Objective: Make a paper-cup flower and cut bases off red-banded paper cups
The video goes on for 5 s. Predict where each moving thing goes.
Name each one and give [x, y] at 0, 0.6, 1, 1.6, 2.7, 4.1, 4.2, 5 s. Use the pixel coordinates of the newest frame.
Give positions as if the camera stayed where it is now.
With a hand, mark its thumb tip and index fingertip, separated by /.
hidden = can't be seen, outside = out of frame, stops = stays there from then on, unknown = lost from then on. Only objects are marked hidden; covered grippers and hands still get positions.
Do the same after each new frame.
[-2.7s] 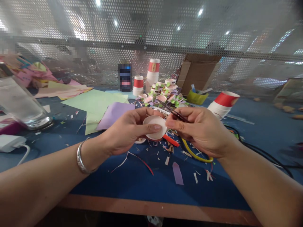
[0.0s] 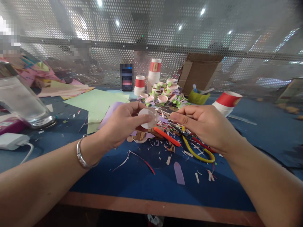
white paper cup base: [148, 118] [156, 132] [159, 133] [153, 117] [156, 121] [153, 117] [154, 117] [158, 120]
red-handled scissors: [172, 114] [173, 118] [174, 115] [169, 111] [171, 114] [177, 124] [177, 127] hidden
left hand: [155, 117]/[150, 116] [164, 130]/[162, 126] [167, 131]/[161, 127] [161, 114]/[150, 114] [165, 120]/[151, 117] [159, 111]/[154, 113] [159, 115]/[156, 112] [150, 124]/[159, 122]
right hand: [167, 116]/[178, 128] [159, 125]/[166, 127] [164, 121]/[168, 125] [168, 115]/[170, 126] [166, 118]/[173, 127] [166, 122]/[178, 131] [167, 127]/[177, 134] [164, 119]/[166, 123]

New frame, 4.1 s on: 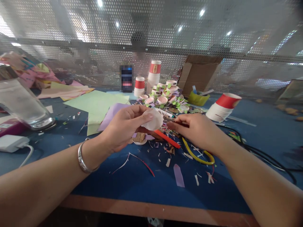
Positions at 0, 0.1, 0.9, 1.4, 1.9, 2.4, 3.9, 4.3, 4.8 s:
white paper cup base: [153, 119] [153, 119] [158, 122] [163, 123] [157, 129] [156, 131] [159, 123] [157, 121] [155, 120]
cup base with purple paper tabs: [140, 139] [140, 139] [140, 139] [140, 139] [141, 135] [149, 134] [153, 128] stops
left hand: [158, 113]/[154, 116] [159, 117]/[156, 114] [149, 126]/[159, 124] [143, 145]/[145, 125] [140, 143]/[142, 133] [154, 145]/[156, 128] [160, 122]/[157, 116] [158, 120]/[155, 115] [155, 118]/[156, 117]
right hand: [165, 124]/[177, 133] [166, 129]/[176, 136] [164, 122]/[165, 125] [160, 125]/[160, 119] [154, 136]/[156, 122] [154, 138]/[155, 121] [159, 131]/[158, 115] [160, 130]/[157, 114] [164, 127]/[158, 119]

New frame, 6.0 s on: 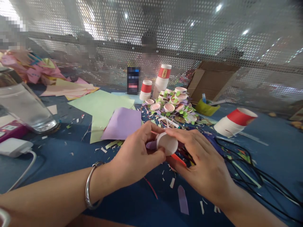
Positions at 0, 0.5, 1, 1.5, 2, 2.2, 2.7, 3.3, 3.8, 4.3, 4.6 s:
white paper cup base: [168, 144] [173, 147] [170, 143] [173, 149] [175, 155] stops
cup base with purple paper tabs: [159, 144] [164, 142] [164, 145] [167, 149] [169, 154] [170, 155] stops
left hand: [166, 152]/[165, 137] [168, 140]/[167, 133] [174, 151]/[168, 133] [172, 153]/[172, 141] [171, 157]/[175, 145] [171, 158]/[175, 144] [170, 160]/[174, 145] [168, 158]/[174, 146] [169, 159]/[174, 145] [169, 160]/[174, 143] [169, 160]/[176, 146]
right hand: [169, 149]/[167, 132] [171, 152]/[172, 135] [170, 154]/[167, 136] [173, 157]/[170, 144] [173, 163]/[172, 153] [175, 164]/[174, 157] [173, 166]/[171, 154] [174, 165]/[172, 155] [173, 164]/[173, 154] [171, 164]/[174, 152] [170, 166]/[174, 153]

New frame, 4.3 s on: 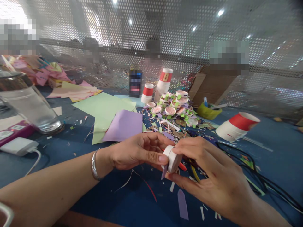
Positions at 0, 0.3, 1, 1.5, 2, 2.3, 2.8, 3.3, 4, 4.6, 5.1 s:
white paper cup base: [174, 160] [174, 160] [170, 157] [169, 153] [164, 151] [165, 150] [166, 151] [170, 155] [171, 159] [174, 161] [165, 144]
cup base with purple paper tabs: [168, 158] [167, 158] [164, 154] [164, 148] [164, 146] [164, 144] [162, 144] [162, 156] [165, 159] [167, 159] [156, 141]
left hand: [169, 162]/[174, 147] [169, 163]/[175, 149] [169, 158]/[181, 146] [172, 161]/[180, 146] [166, 160]/[175, 150] [169, 158]/[172, 146] [170, 152]/[172, 144] [165, 143]/[176, 141] [170, 142]/[179, 147] [171, 150]/[180, 150] [158, 134]/[169, 132]
right hand: [171, 167]/[173, 155] [169, 169]/[174, 156] [177, 157]/[172, 150] [177, 151]/[176, 149] [172, 153]/[178, 148] [172, 155]/[179, 151] [176, 151]/[179, 154] [181, 148]/[181, 152] [179, 147]/[178, 148] [180, 148]/[177, 151] [173, 145]/[174, 151]

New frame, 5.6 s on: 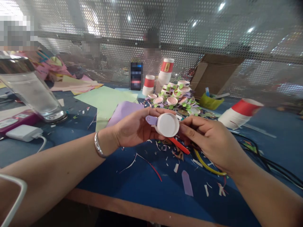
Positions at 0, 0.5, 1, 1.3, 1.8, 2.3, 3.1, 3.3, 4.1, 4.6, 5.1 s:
white paper cup base: [168, 125] [163, 120] [169, 125] [170, 124] [173, 125] [174, 128] [169, 128] [170, 127] stops
cup base with purple paper tabs: [159, 123] [155, 119] [165, 125] [163, 123] [165, 125] [169, 122] [166, 126] [167, 125] stops
left hand: [160, 114]/[173, 114] [158, 111]/[169, 112] [164, 115]/[172, 117] [161, 115]/[172, 115] [174, 118]/[180, 125] [172, 140]/[175, 135] [171, 134]/[169, 137] [171, 134]/[171, 131] [176, 132]/[173, 127] [177, 129]/[172, 128] [180, 133]/[176, 128]
right hand: [175, 125]/[178, 134] [179, 124]/[180, 129] [174, 133]/[173, 133] [176, 132]/[175, 128] [173, 131]/[176, 117] [174, 128]/[177, 122] [174, 132]/[174, 126] [173, 130]/[174, 125] [174, 133]/[177, 129] [173, 134]/[177, 131] [172, 136]/[177, 130]

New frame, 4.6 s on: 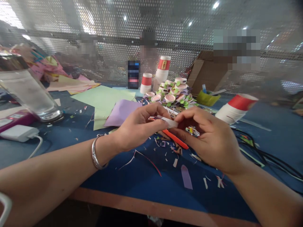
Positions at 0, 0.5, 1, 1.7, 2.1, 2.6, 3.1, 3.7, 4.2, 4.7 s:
white paper cup base: [169, 123] [170, 121] [171, 120] [166, 128] [166, 136] [160, 148] stops
cup base with purple paper tabs: [165, 120] [166, 118] [167, 118] [162, 122] [167, 142] [160, 154] stops
left hand: [174, 123]/[170, 123] [178, 126]/[173, 122] [178, 124]/[174, 120] [169, 134]/[168, 118] [169, 120]/[169, 118] [158, 110]/[153, 113] [154, 115]/[150, 115] [152, 110]/[149, 107] [151, 114]/[149, 110] [173, 122]/[161, 123]
right hand: [171, 129]/[174, 125] [170, 130]/[175, 124] [172, 127]/[176, 123] [169, 125]/[170, 123] [167, 128]/[168, 127] [164, 136]/[163, 138] [168, 128]/[168, 132] [176, 121]/[176, 124] [177, 120]/[176, 124] [171, 125]/[169, 125]

